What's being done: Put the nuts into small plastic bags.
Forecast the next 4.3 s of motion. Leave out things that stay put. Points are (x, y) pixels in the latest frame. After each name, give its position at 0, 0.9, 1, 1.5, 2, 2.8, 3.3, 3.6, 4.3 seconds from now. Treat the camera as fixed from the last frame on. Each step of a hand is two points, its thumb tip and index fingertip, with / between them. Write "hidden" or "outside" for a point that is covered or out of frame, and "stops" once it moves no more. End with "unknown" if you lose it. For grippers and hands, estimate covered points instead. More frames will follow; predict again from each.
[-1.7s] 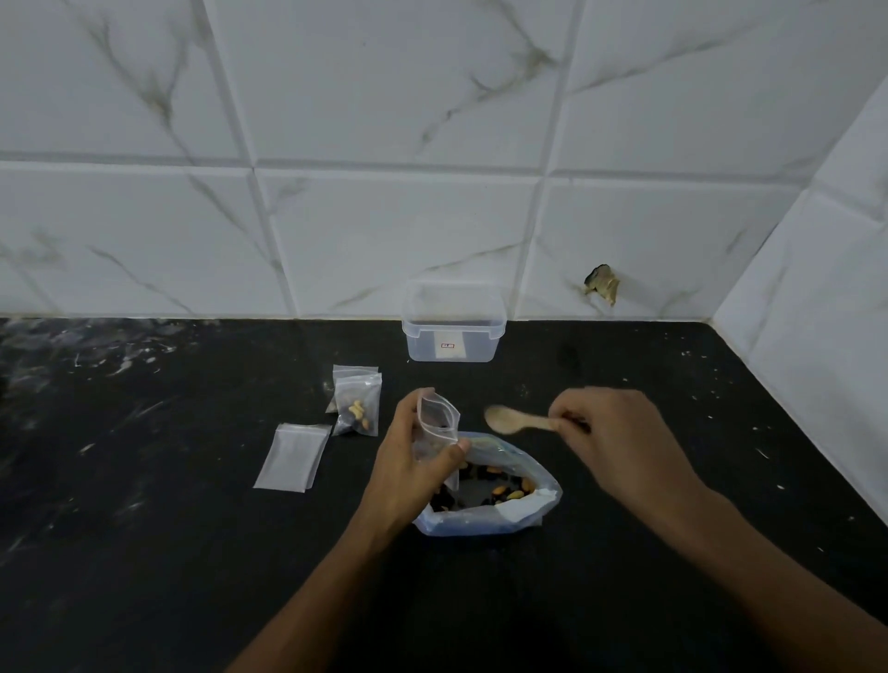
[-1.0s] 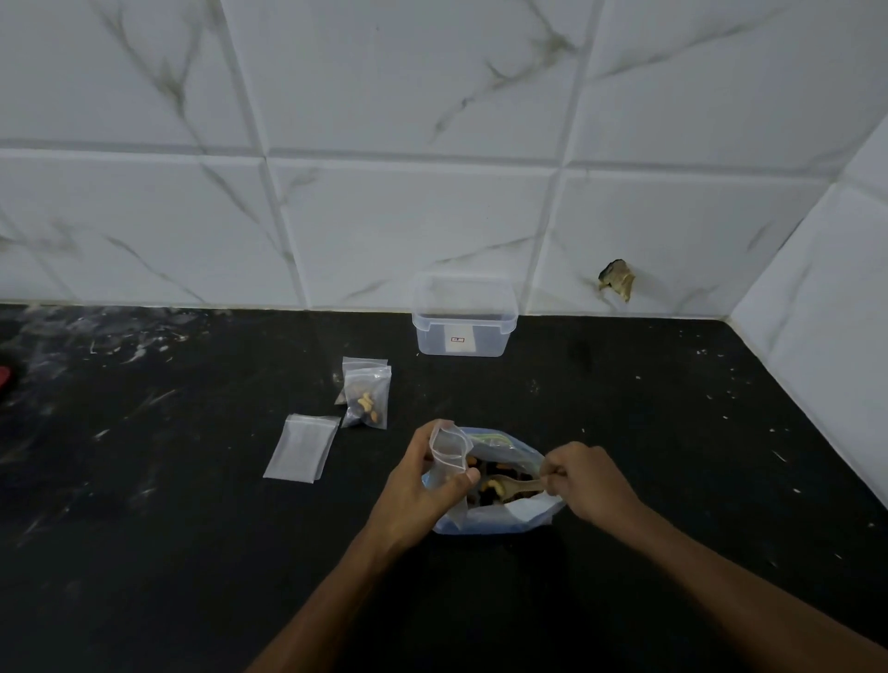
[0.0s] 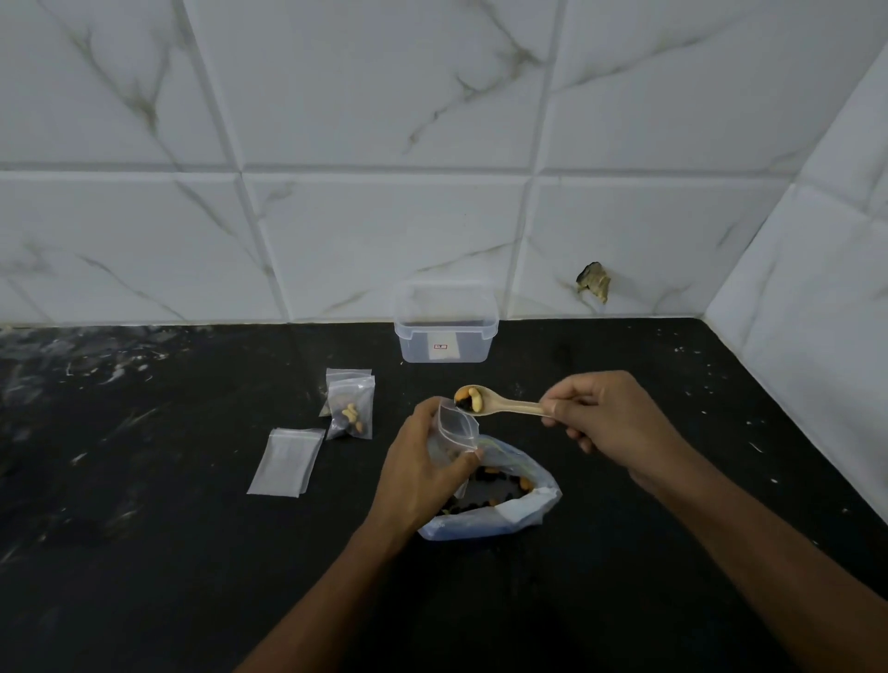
small wooden spoon: (511, 405) (473, 448) (480, 451) (525, 481) (476, 504) (510, 422) (490, 413) (483, 423) (516, 480)
small clear zip bag: (455, 441) (463, 446) (457, 446) (427, 456) (429, 462) (429, 435) (451, 420) (449, 424) (425, 447)
left hand: (479, 453)/(456, 404) (496, 459)/(467, 405) (486, 460)/(459, 404) (456, 464)/(436, 423) (460, 473)/(443, 432) (458, 443)/(436, 406) (479, 427)/(453, 388) (478, 432)/(454, 395) (456, 450)/(436, 419)
right hand: (548, 404)/(535, 408) (482, 477)/(503, 471) (491, 472)/(498, 460) (545, 464)/(539, 475) (487, 497)/(475, 506) (548, 424)/(534, 423) (515, 420)/(509, 425) (512, 438)/(505, 436) (529, 479)/(525, 483)

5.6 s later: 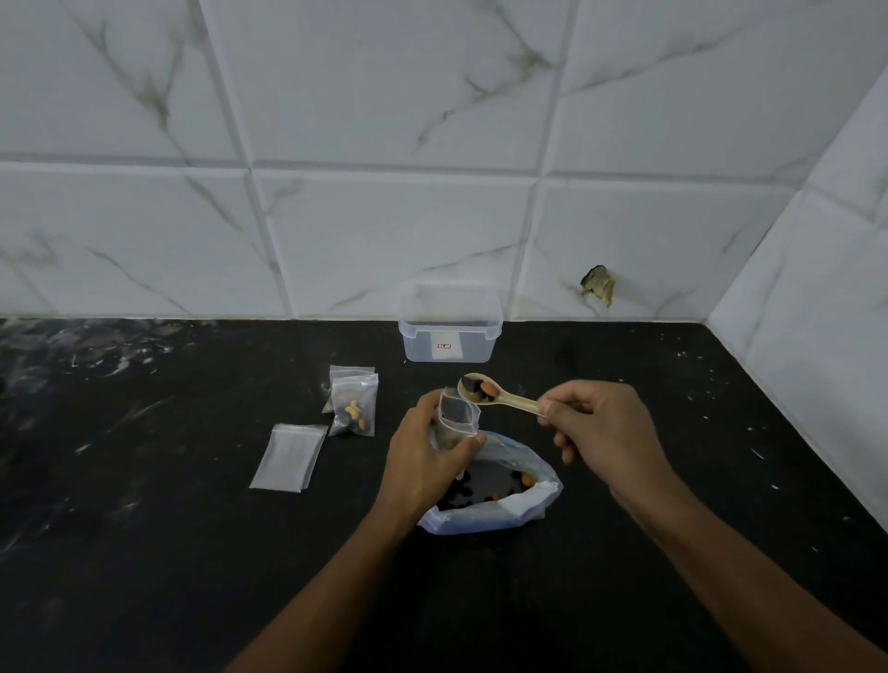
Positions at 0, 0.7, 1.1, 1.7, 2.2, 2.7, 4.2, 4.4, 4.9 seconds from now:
small wooden spoon: (512, 400) (504, 405) (520, 482) (512, 484) stops
small clear zip bag: (455, 427) (446, 433) (428, 437) (456, 425) (464, 420) (471, 418) (479, 423) (474, 419) (462, 425)
left hand: (481, 437)/(456, 393) (474, 441)/(449, 402) (457, 442)/(433, 408) (488, 442)/(461, 409) (443, 397)/(452, 399) (457, 386)/(464, 389) (467, 392)/(472, 395) (459, 394)/(462, 397) (437, 400)/(441, 403)
right hand: (545, 402)/(534, 405) (528, 432)/(521, 431) (541, 481)/(534, 493) (464, 428)/(460, 428) (478, 404)/(470, 399) (485, 394)/(480, 393) (500, 398)/(493, 403) (493, 402)/(487, 397) (481, 404)/(475, 406)

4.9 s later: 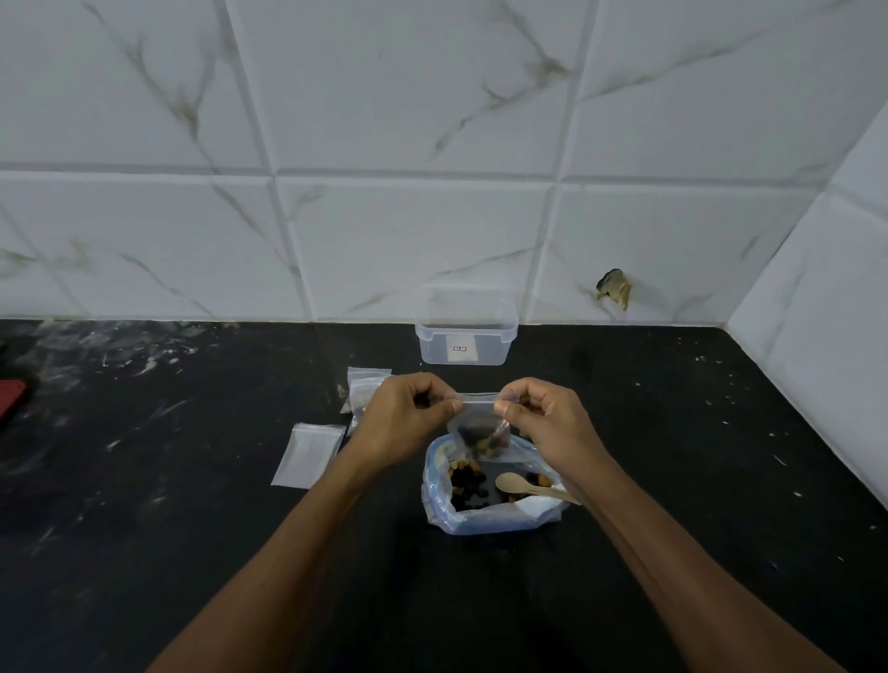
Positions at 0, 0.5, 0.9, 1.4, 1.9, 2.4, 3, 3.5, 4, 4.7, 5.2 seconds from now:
small clear zip bag: (480, 425) (453, 426) (427, 426) (411, 428) (395, 431) (371, 411) stops
small clear zip bag: (308, 455) (308, 455) (308, 455) (308, 455) (308, 455) (308, 455) (308, 455) (308, 455) (307, 466) (287, 435) (394, 431)
left hand: (455, 401)/(459, 403) (427, 400)/(431, 404) (410, 408)/(416, 405) (403, 408)/(407, 407) (381, 408)/(388, 410) (354, 433)/(356, 405) (370, 431)/(379, 414) (284, 456)/(280, 438) (274, 483)/(284, 474) (283, 414)/(295, 432) (384, 416)/(387, 431)
right hand: (499, 405)/(493, 406) (475, 406)/(469, 409) (450, 405)/(442, 412) (421, 411)/(416, 413) (397, 450)/(396, 430) (382, 425)/(384, 424) (381, 427)/(384, 427) (348, 435)/(349, 439) (320, 482)/(333, 475) (323, 464)/(325, 469) (395, 417)/(399, 421)

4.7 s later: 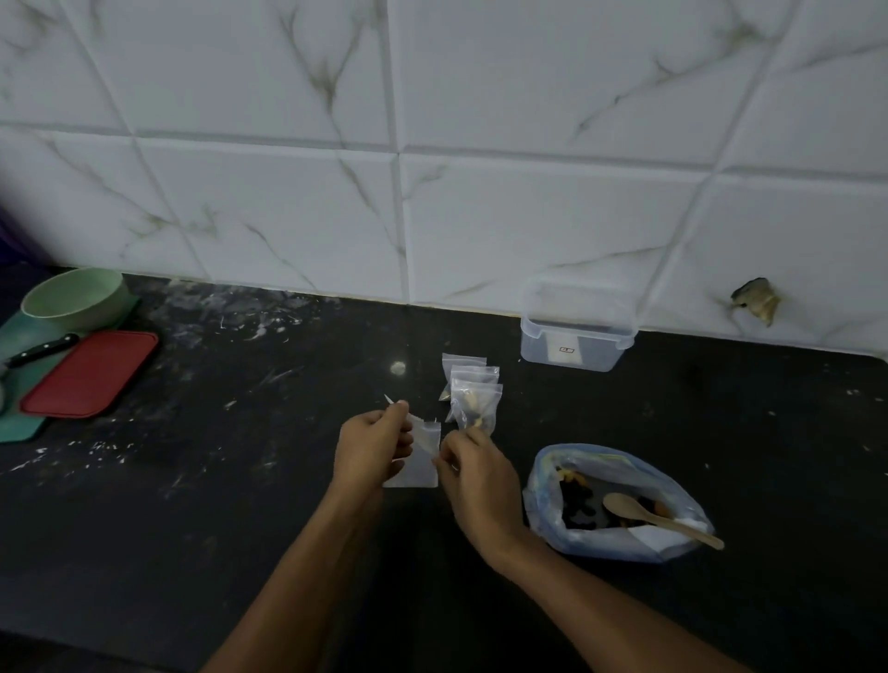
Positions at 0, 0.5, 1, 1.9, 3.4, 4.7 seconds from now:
small wooden spoon: (662, 522) (662, 522) (662, 522) (662, 522) (662, 522) (652, 505)
small clear zip bag: (402, 423) (525, 440) (589, 462) (618, 478) (635, 481) (572, 490)
left hand: (402, 403)/(412, 423) (511, 421)/(511, 437) (580, 448)/(587, 459) (589, 447)/(598, 460) (661, 541)/(629, 418) (608, 528)/(579, 453)
right hand: (436, 458)/(440, 464) (527, 425)/(529, 429) (590, 452)/(584, 448) (634, 460)/(622, 461) (635, 456)/(642, 484) (662, 512)/(663, 496)

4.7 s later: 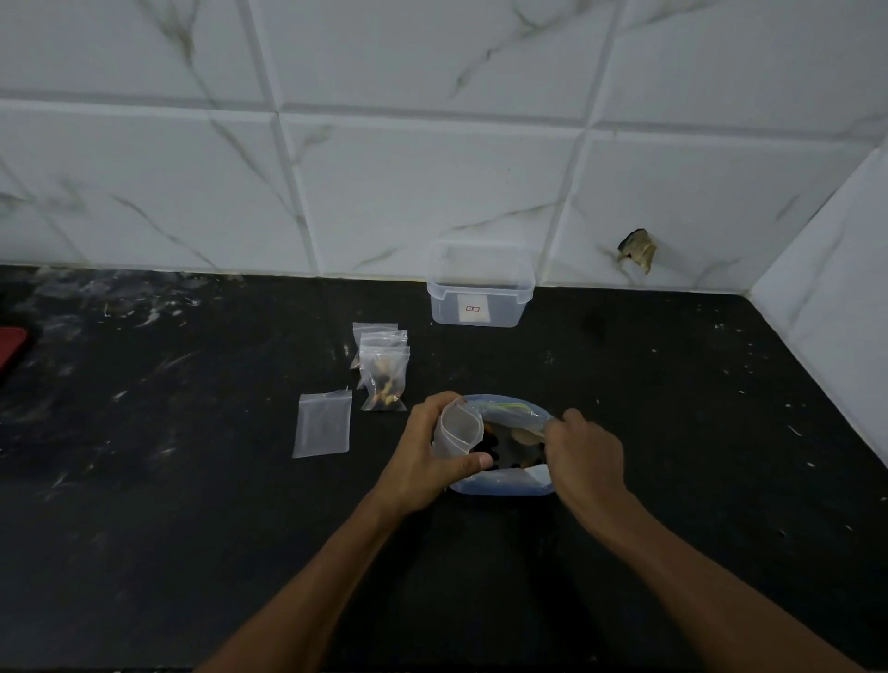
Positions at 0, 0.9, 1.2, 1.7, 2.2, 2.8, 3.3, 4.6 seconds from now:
small wooden spoon: (540, 438) (524, 444) (546, 413) (518, 396) (545, 405) (505, 440) (498, 424) (500, 440)
small clear zip bag: (457, 432) (448, 423) (456, 405) (483, 403) (441, 399) (440, 409) (441, 405) (444, 416)
left hand: (490, 461)/(468, 399) (482, 446)/(458, 390) (487, 427)/(459, 372) (527, 424)/(487, 373) (477, 412)/(446, 376) (470, 426)/(452, 387) (468, 421)/(452, 383) (478, 436)/(456, 392)
right hand: (550, 444)/(552, 430) (538, 450)/(531, 454) (563, 419)/(556, 426) (518, 393)/(525, 395) (555, 398)/(554, 408) (513, 437)/(507, 453) (504, 460)/(500, 442) (507, 435)/(499, 444)

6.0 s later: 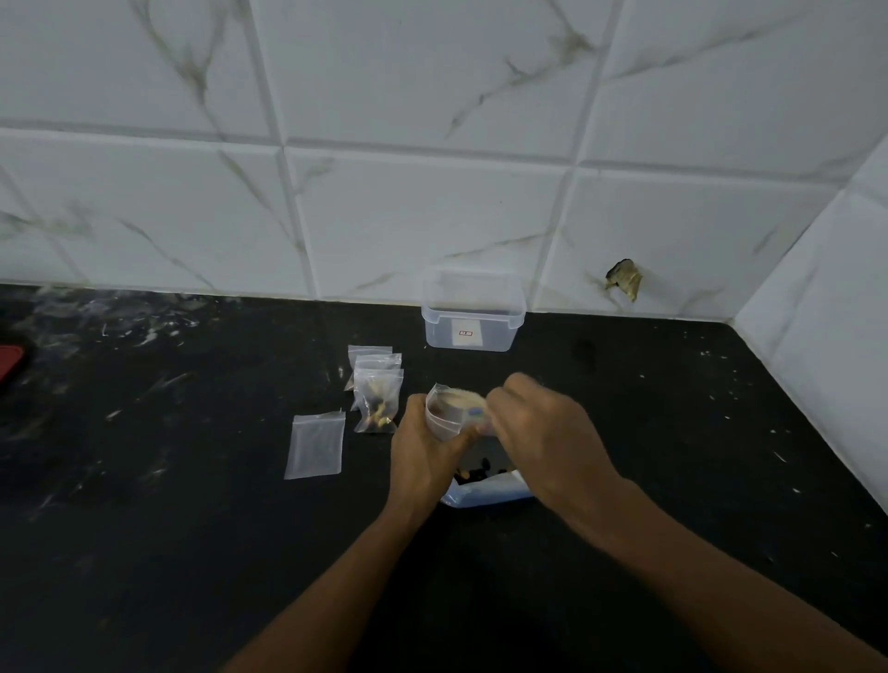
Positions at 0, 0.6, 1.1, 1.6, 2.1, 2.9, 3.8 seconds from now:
small wooden spoon: (481, 407) (519, 465) (509, 466) (526, 384) (487, 399) (492, 461) (527, 391)
small clear zip bag: (448, 415) (434, 426) (432, 423) (450, 407) (460, 407) (436, 419) (455, 405)
left hand: (485, 426)/(450, 402) (467, 438)/(444, 416) (467, 432)/(441, 411) (484, 417)/(454, 393) (495, 417)/(465, 393) (470, 424)/(446, 408) (488, 411)/(458, 391)
right hand: (492, 440)/(498, 431) (529, 458)/(529, 467) (523, 466)/(515, 472) (545, 384)/(539, 389) (503, 438)/(505, 432) (497, 456)/(493, 468) (542, 391)/(537, 397)

